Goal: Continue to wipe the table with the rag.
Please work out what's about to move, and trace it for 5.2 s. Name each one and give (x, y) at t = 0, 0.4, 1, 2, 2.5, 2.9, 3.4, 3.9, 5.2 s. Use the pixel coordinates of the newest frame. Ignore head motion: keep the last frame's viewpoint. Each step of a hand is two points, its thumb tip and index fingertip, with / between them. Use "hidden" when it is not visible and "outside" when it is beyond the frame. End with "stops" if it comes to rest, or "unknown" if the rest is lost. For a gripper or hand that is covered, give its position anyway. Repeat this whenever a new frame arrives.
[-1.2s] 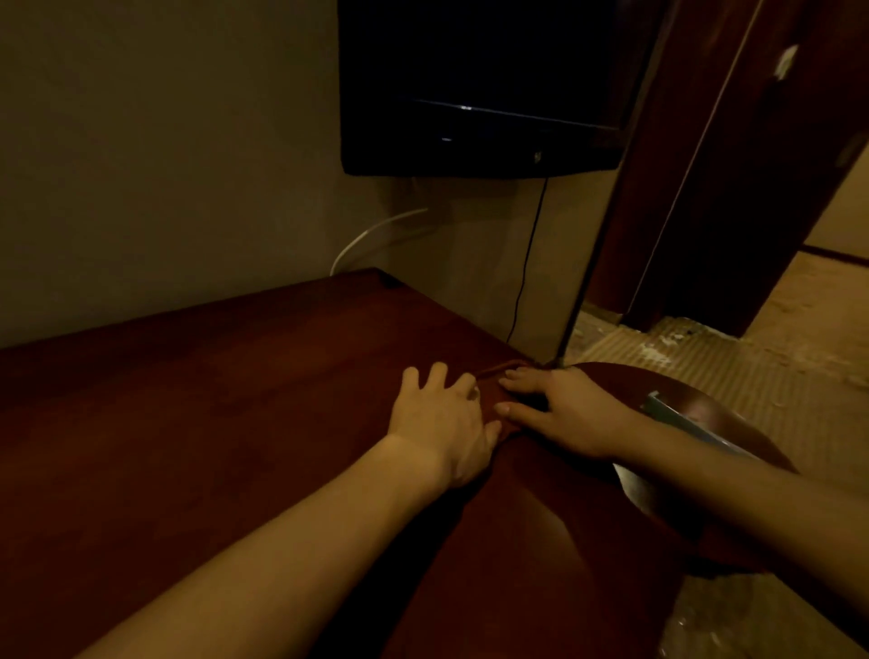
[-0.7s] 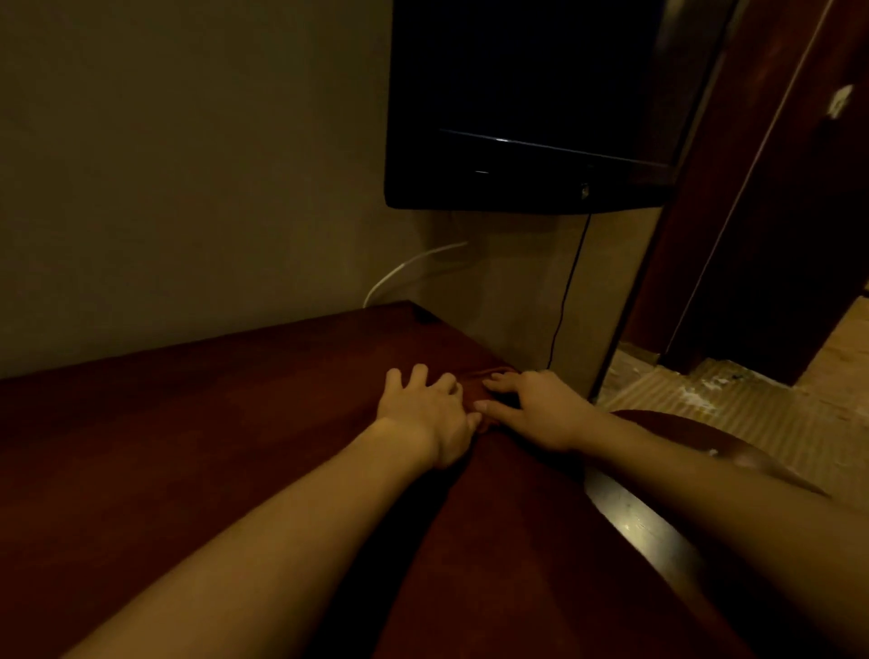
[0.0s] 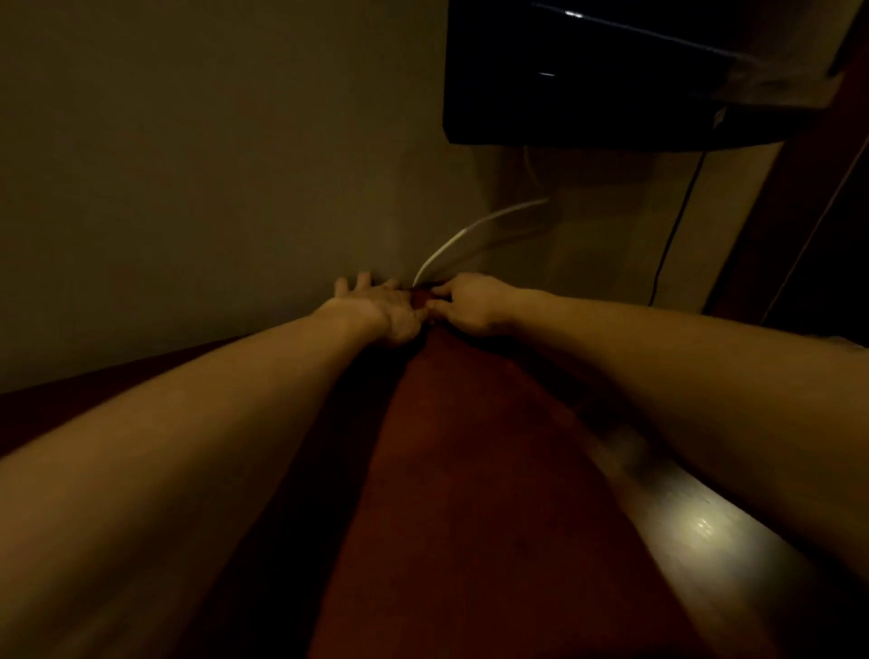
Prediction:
reddish-brown rag: (421, 299) (352, 379) hidden hidden hidden hidden hidden hidden outside
left hand: (426, 310)/(407, 298) (350, 408)/(334, 373) unknown
right hand: (427, 304)/(433, 307) (358, 391)/(372, 367) unknown

